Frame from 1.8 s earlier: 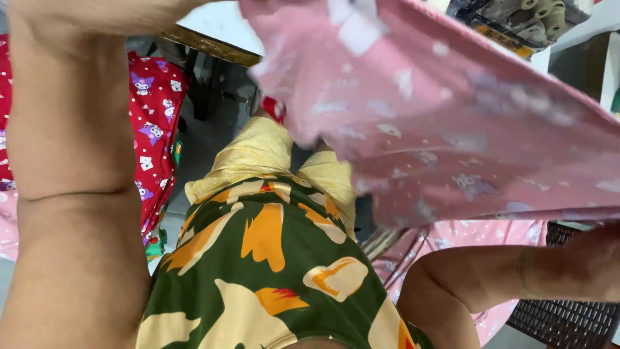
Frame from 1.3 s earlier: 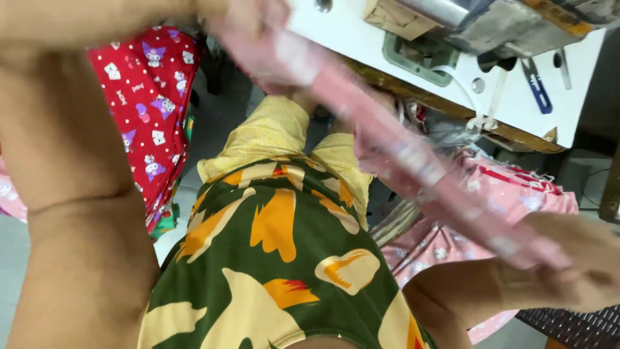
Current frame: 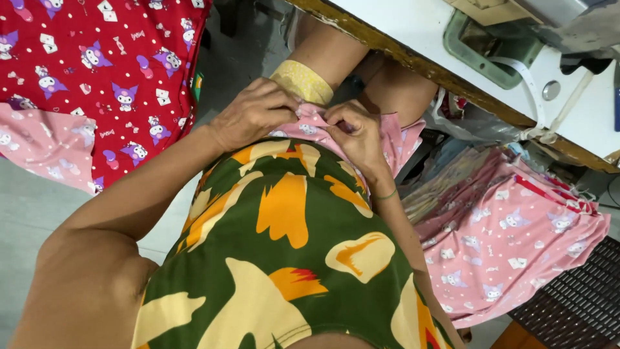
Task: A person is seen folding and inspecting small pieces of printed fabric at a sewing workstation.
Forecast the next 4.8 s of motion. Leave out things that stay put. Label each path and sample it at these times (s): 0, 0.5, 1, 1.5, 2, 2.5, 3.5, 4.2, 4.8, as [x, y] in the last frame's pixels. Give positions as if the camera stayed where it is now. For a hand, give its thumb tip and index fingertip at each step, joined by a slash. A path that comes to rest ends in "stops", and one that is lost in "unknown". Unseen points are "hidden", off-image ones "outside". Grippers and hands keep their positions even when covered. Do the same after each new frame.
pink and red printed fabric garment: [325, 131] [330, 132] [338, 130] [351, 126] [362, 130] [370, 139] [396, 106] [455, 109] [486, 87]
left hand: [293, 118]/[294, 120] [314, 114]/[320, 106] [332, 94]/[340, 94] [350, 96]/[355, 88] [373, 93]/[378, 82] [387, 101]/[391, 87] [618, 14]/outside [594, 73]/[594, 59] [428, 69]/[406, 53]
right hand: [321, 125]/[327, 124] [320, 119]/[327, 114] [333, 107]/[340, 91] [364, 93]/[362, 81] [368, 101]/[380, 84] [385, 110]/[399, 91] [464, 123]/[508, 107] [548, 74]/[570, 63] outside

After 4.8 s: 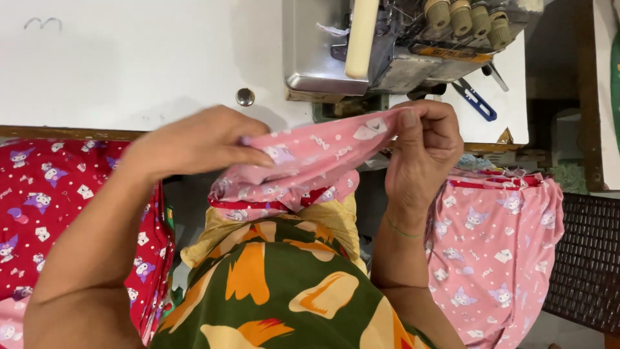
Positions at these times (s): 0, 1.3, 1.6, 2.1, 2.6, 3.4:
pink and red printed fabric garment: [300, 160] [292, 115] [291, 114] [291, 107] [290, 107] [281, 123]
left hand: [265, 164]/[254, 158] [360, 83]/[355, 66] [359, 81]/[354, 69] [358, 74]/[352, 43] [357, 72]/[352, 48] [249, 161]/[229, 153]
right hand: [403, 110]/[407, 111] [363, 103]/[379, 91] [368, 105]/[377, 65] [370, 94]/[386, 59] [362, 97]/[379, 91] [336, 142]/[343, 135]

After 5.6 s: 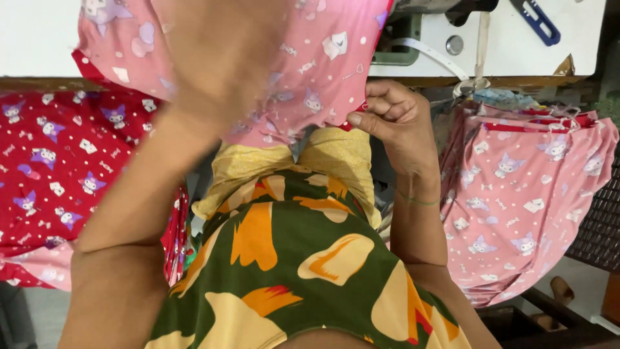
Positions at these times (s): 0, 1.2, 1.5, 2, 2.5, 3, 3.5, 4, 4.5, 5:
pink and red printed fabric garment: [262, 63] [247, 61] [241, 63] [238, 36] [218, 12] outside outside [157, 8] [118, 13] [130, 38]
blue thread snips: [535, 19] [535, 19] [535, 19] [535, 19] [535, 19] [535, 19] [533, 5] [540, 23] outside [488, 34]
left hand: [319, 70]/[318, 56] [360, 132]/[363, 124] [360, 136]/[367, 129] [352, 129]/[360, 123] [342, 77]/[355, 66] [329, 9]/outside outside outside outside unknown
right hand: [350, 116]/[357, 93] [369, 119]/[369, 93] [373, 113]/[369, 95] [378, 113]/[384, 95] [379, 57]/[392, 47] outside [534, 5]/outside [547, 34]/[542, 28] outside [459, 22]/[483, 17]

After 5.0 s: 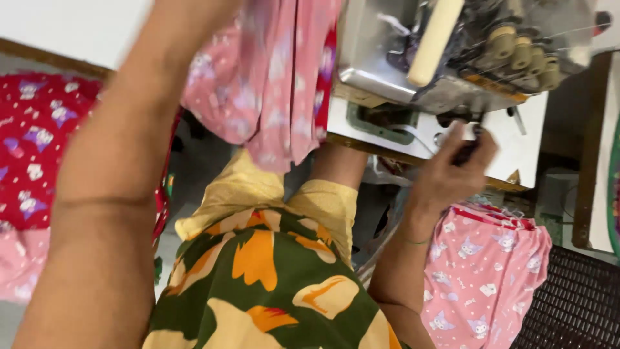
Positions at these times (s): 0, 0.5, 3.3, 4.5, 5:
pink and red printed fabric garment: [247, 73] [235, 85] [323, 259] [290, 181] [287, 183]
blue thread snips: [472, 141] [498, 143] [496, 152] stops
right hand: [462, 127]/[476, 128] [498, 154]/[514, 144] [377, 88]/[385, 84] [354, 132]/[348, 118] [352, 138]/[347, 125]

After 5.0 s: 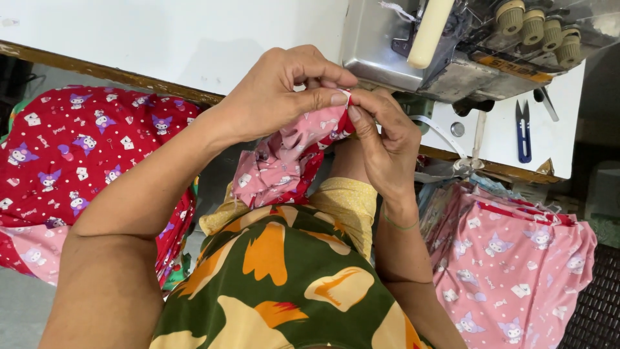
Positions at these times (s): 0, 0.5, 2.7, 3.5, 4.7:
pink and red printed fabric garment: [291, 155] [291, 158] [309, 170] [291, 142] [345, 122]
left hand: [343, 98]/[357, 79] [337, 97]/[352, 87] [372, 52]/[396, 17] [312, 54]/[310, 22] [414, 44]/[428, 20]
right hand: [352, 109]/[346, 96] [342, 118]/[343, 109] [345, 142]/[352, 142] [364, 124]/[373, 124] [393, 108]/[402, 119]

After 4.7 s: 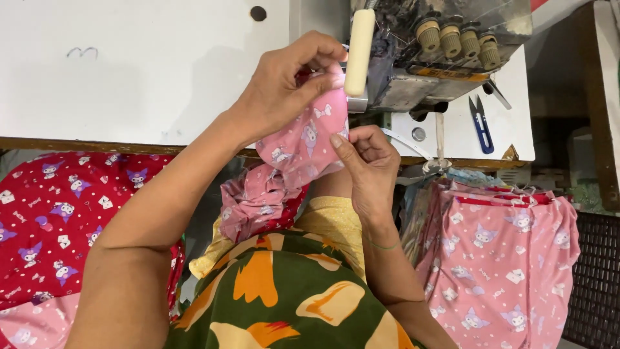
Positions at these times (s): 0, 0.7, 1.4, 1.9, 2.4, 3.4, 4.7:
pink and red printed fabric garment: [291, 160] [294, 164] [294, 150] [301, 141] [300, 151] [285, 188] [287, 197]
left hand: [336, 81]/[342, 60] [346, 87]/[346, 83] [352, 86]/[344, 81] [347, 84]/[346, 75] [328, 93]/[322, 88] [267, 208]/[275, 203] [311, 250]/[317, 247]
right hand: [334, 138]/[344, 147] [343, 133]/[358, 89] [353, 115]/[367, 70] [347, 108]/[372, 91] [342, 115]/[366, 113] [302, 184]/[304, 176] [325, 234]/[327, 225]

